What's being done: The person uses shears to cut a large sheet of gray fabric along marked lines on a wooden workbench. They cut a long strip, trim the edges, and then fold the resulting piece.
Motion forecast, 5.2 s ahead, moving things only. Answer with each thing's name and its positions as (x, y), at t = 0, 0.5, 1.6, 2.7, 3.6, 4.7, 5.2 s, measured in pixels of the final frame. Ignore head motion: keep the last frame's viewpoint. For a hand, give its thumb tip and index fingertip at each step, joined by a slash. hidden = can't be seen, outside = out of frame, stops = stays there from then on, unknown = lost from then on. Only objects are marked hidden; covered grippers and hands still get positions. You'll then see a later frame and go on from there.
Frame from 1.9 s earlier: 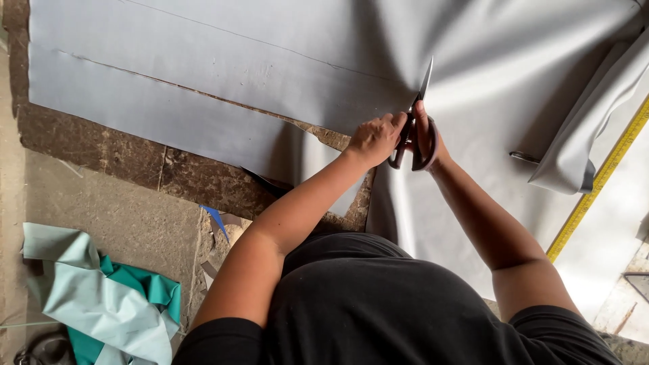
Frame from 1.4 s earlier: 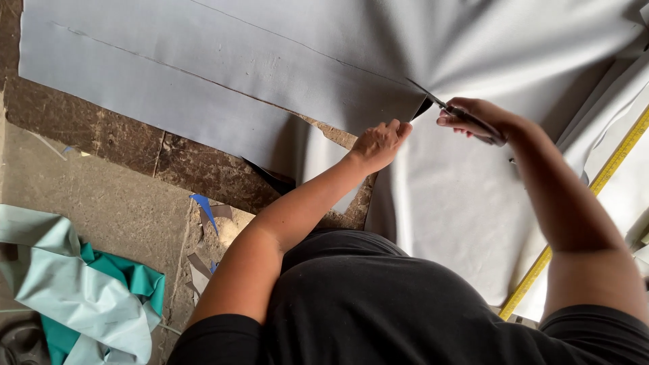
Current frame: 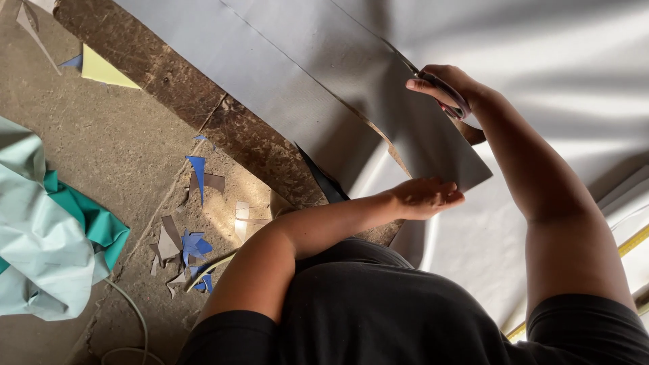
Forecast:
shears with maroon handles: (431, 83) (376, 36) outside outside (473, 212) stops
long gray fabric strip: (365, 81) (354, 69) (299, 25) outside (339, 61) (254, 161) (230, 260)
long gray fabric strip: (264, 81) (264, 81) (214, 39) (191, 19) (258, 96) (188, 248) hidden
left hand: (440, 195)/(451, 199) (446, 219)/(451, 217) (346, 122)/(359, 89) (339, 116)/(350, 84) (359, 227)/(378, 194) (185, 234)/(170, 221) (199, 271)/(188, 263)
right hand: (407, 83)/(423, 91) (354, 40)/(384, 46) outside outside (423, 160)/(448, 149) (270, 270)/(255, 271) (173, 349)/(169, 338)

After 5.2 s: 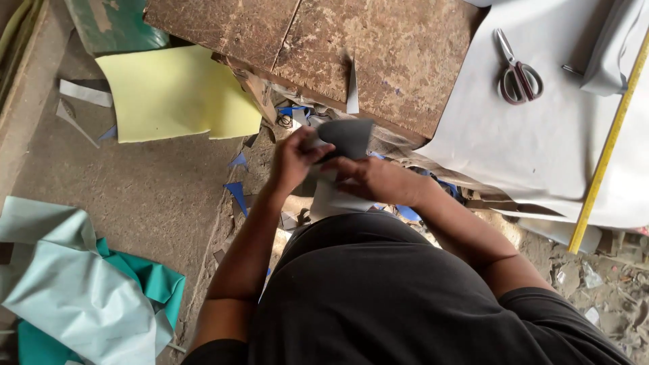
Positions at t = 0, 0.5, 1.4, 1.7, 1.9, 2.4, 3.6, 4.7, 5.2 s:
long gray fabric strip: (345, 142) (343, 172) (328, 166) (320, 148) (319, 147) (331, 156) (405, 76) (282, 25) (315, 42)
left hand: (325, 150)/(316, 140) (329, 153)/(337, 162) (321, 163)/(317, 157) (298, 162)/(290, 157) (296, 162)/(288, 161) (296, 169)/(287, 173) (355, 98)/(348, 86) (244, 24)/(248, 14) (372, 93)/(361, 97)
right hand: (341, 188)/(334, 178) (347, 164)/(348, 159) (320, 151)/(320, 154) (309, 140)/(310, 145) (305, 142)/(305, 148) (312, 145)/(311, 141) outside (397, 65)/(397, 66) (398, 99)/(401, 102)

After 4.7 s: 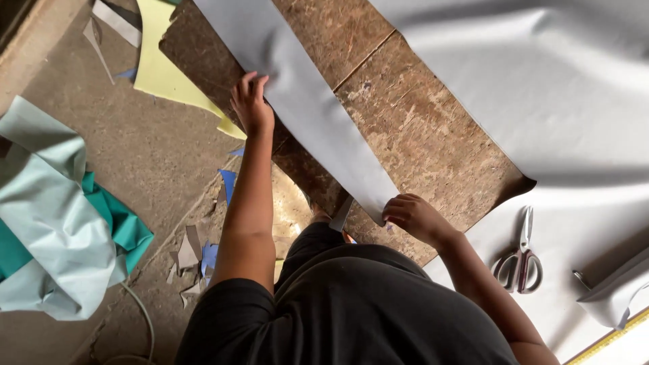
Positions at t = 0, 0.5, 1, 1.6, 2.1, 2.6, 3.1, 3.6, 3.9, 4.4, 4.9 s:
shears with maroon handles: (522, 255) (522, 255) (522, 255) (502, 265) (409, 283) (399, 276) (398, 272) (397, 270) (398, 268) (393, 262) (391, 251)
long gray fabric strip: (299, 101) (326, 138) (325, 149) (331, 161) (323, 155) (325, 160) (329, 169) (326, 170) (329, 171) (325, 167) (322, 165)
left hand: (259, 87)/(266, 80) (356, 216)/(346, 210) (368, 232)/(370, 219) (364, 235)/(362, 218) (357, 237)/(357, 222) (363, 247)/(363, 229) (362, 248)/(363, 230) (362, 249)/(363, 231) (363, 251)/(364, 232) stops
right hand: (384, 220)/(384, 219) (378, 234)/(379, 239) (445, 233)/(450, 220) (478, 271)/(495, 249) (397, 274)/(393, 277) (386, 271)/(388, 268) (384, 270)/(387, 267) (383, 265)/(386, 268) (385, 258)/(389, 270) (379, 250)/(383, 258) (376, 236)/(382, 244)

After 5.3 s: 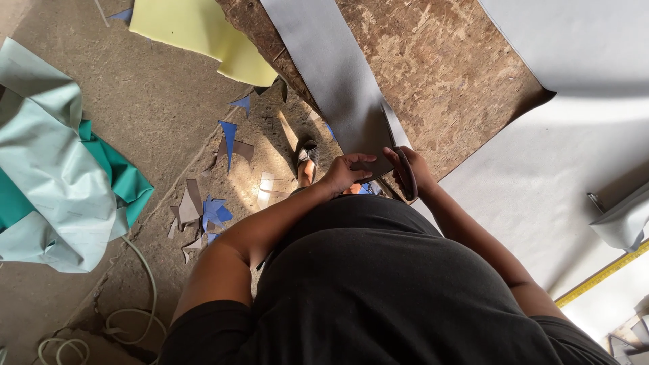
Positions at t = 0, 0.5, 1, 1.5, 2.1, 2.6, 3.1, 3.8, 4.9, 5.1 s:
shears with maroon handles: (399, 157) (394, 149) (390, 147) (389, 141) (387, 138) (395, 141) (389, 131) (395, 137) (382, 111) (378, 98)
left hand: (375, 173)/(376, 156) (374, 177)/(375, 158) (363, 155)/(361, 143) (357, 159)/(358, 140) (353, 161)/(353, 140) (332, 150)/(342, 144) (350, 161)/(351, 141) stops
right hand: (383, 148)/(390, 160) (378, 137)/(388, 151) (377, 135)/(386, 152) (369, 126)/(380, 139) (370, 123)/(378, 145) (384, 126)/(383, 140) (371, 124)/(384, 131) (377, 126)/(388, 138) (361, 98)/(376, 113) (353, 87)/(370, 100)

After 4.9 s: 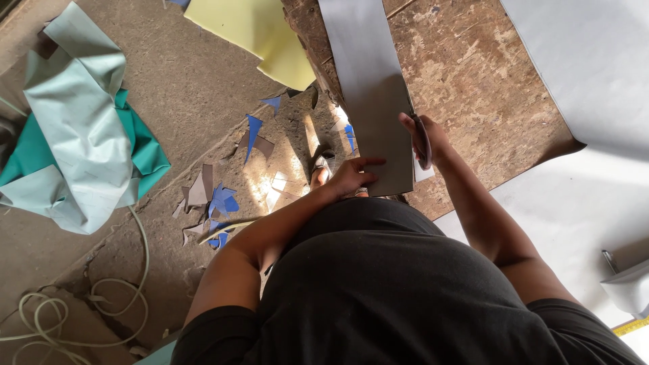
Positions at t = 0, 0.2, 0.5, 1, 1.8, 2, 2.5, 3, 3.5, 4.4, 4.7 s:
shears with maroon handles: (418, 130) (416, 117) (411, 111) (405, 97) (429, 87) stops
long gray fabric strip: (370, 89) (370, 89) (369, 86) (366, 84) (361, 53) (405, 55) (451, 165) (401, 199) (345, 265) outside outside
folded gray fabric piece: (629, 290) (629, 290) (629, 290) (629, 290) (629, 290) (629, 290) outside hidden outside outside outside
left hand: (376, 176)/(381, 156) (376, 176)/(382, 157) (376, 177)/(380, 158) (375, 176)/(380, 158) (329, 131)/(335, 110) (370, 118)/(342, 110) (447, 203)/(454, 194) (421, 281)/(437, 254) (333, 308)/(343, 293) outside outside
right hand: (399, 114)/(410, 132) (393, 102)/(406, 118) (389, 95)/(402, 112) (382, 81)/(400, 93) (544, 168)/(577, 168) (595, 246)/(633, 266) (620, 270)/(619, 279) outside outside outside outside

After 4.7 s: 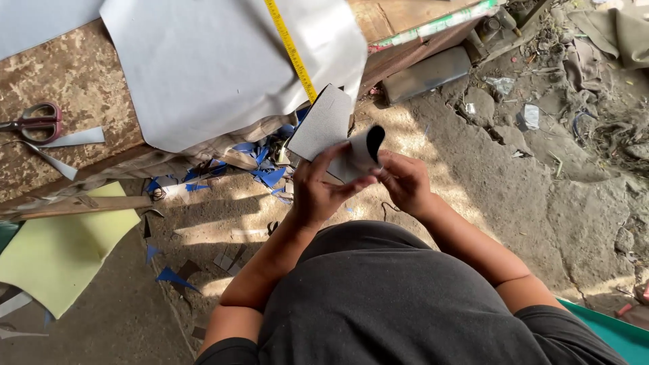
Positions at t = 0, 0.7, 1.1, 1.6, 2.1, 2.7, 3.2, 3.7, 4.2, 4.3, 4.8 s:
large gray fabric sheet: (203, 66) (203, 66) (203, 66) (203, 66) (203, 66) (203, 66) (203, 66) (203, 66) (203, 66) (203, 66) (191, 14)
long gray fabric strip: (319, 127) (388, 132) (384, 144) (369, 153) (318, 135) (274, 91) (302, 36) outside outside stops
folded gray fabric piece: (363, 152) (401, 175) (390, 181) (376, 192) (316, 186) hidden hidden hidden hidden hidden hidden
yellow ruler: (290, 51) (290, 51) (290, 51) (290, 51) (290, 51) (290, 51) (290, 51) (290, 51) (290, 51) (290, 51) (320, 7)
left hand: (376, 181)/(348, 142) (398, 193)/(401, 151) (387, 197)/(405, 168) (382, 216)/(384, 166) (312, 165)/(330, 149) (240, 154)/(225, 76) (268, 137)/(265, 134) (278, 2)/outside (195, 40)/(193, 37) (169, 37)/(166, 35) (117, 2)/(120, 28)
right hand: (370, 173)/(369, 174) (391, 190)/(396, 168) (377, 206)/(402, 164) (366, 211)/(372, 183) (348, 180)/(341, 163) (300, 120)/(323, 112) outside outside outside outside (333, 49)/(339, 30)

